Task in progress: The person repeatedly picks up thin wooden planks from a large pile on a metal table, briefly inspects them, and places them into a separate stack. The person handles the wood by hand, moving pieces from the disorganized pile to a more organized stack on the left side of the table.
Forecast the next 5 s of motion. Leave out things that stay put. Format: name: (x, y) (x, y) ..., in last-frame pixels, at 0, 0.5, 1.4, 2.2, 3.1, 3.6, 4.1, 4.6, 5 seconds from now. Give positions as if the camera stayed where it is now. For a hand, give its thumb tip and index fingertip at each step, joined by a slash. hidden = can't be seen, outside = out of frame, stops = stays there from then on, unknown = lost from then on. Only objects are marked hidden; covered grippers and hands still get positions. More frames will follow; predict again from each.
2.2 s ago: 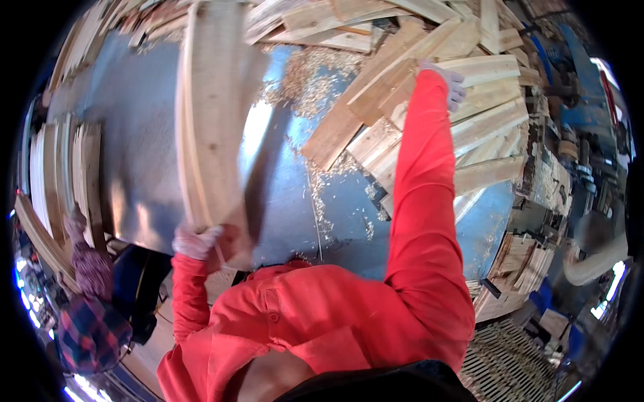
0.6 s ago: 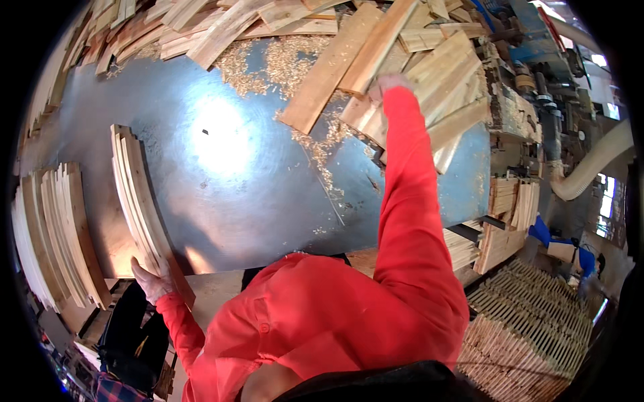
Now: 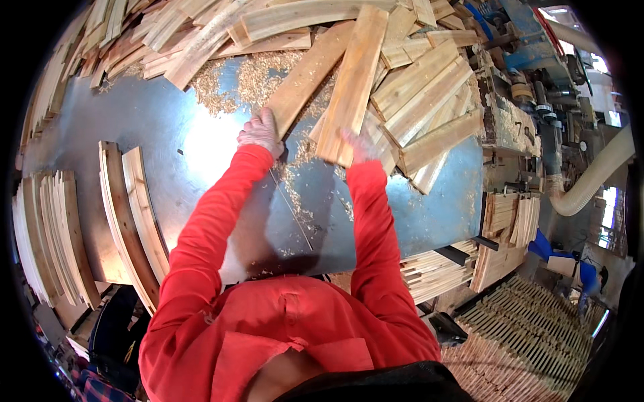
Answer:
wide tan wooden plank: (305, 78) (275, 165) (173, 180) (147, 226) (147, 226) hidden hidden hidden hidden
orange-streaked wooden plank: (352, 85) (313, 136) (172, 180) (147, 226) hidden hidden hidden hidden hidden
small stack of knotted planks: hidden (405, 128) (414, 119) (324, 185) (175, 184) (148, 202) (162, 195) stops
small stack of pale planks: hidden hidden (446, 141) (446, 141) (446, 141) (450, 151) (454, 145) (438, 127) (416, 164)
yellowish wooden planks: hidden hidden hidden (428, 127) (428, 127) (428, 127) (428, 127) (397, 109) (381, 135)
left hand: (278, 144)/(263, 109) (250, 205)/(258, 195) (193, 256)/(177, 252) (274, 204)/(275, 192) (189, 241)/(168, 234) (168, 257)/(138, 253) (403, 133)/(405, 97) (370, 139)/(374, 126) (358, 186)/(357, 159)
right hand: (345, 124)/(351, 117) (314, 176)/(313, 165) (410, 117)/(447, 120) (337, 224)/(305, 197) (351, 167)/(394, 159) (410, 203)/(441, 194) (415, 189)/(441, 179) (399, 153)/(438, 155) (386, 206)/(376, 203)

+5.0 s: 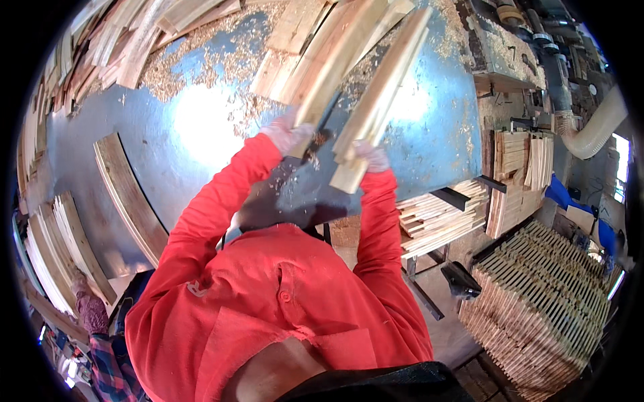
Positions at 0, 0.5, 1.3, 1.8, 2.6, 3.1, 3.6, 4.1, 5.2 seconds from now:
small stack of pale planks: (382, 95) (365, 130) (250, 163) (199, 158) (201, 139) (211, 138) (202, 152) (142, 177) (142, 177)
yellowish wooden planks: (334, 72) (347, 99) (253, 147) (196, 147) (162, 171) (141, 191) (109, 194) stops
broad light wooden planks: hidden hidden hidden hidden hidden hidden (268, 32) (268, 32) (281, 40)
left hand: (310, 130)/(307, 102) (330, 159)/(313, 130) (216, 247)/(192, 212) (192, 221)/(192, 203) (185, 239)/(164, 228) (164, 263)/(146, 257) (183, 205)/(173, 192) (183, 173)/(165, 161) (259, 125)/(265, 110)
right hand: (358, 147)/(346, 146) (335, 162)/(336, 153) (233, 227)/(231, 193) (195, 175)/(205, 166) (163, 200)/(172, 182) (212, 166)/(228, 121) (214, 136)/(175, 133) outside outside

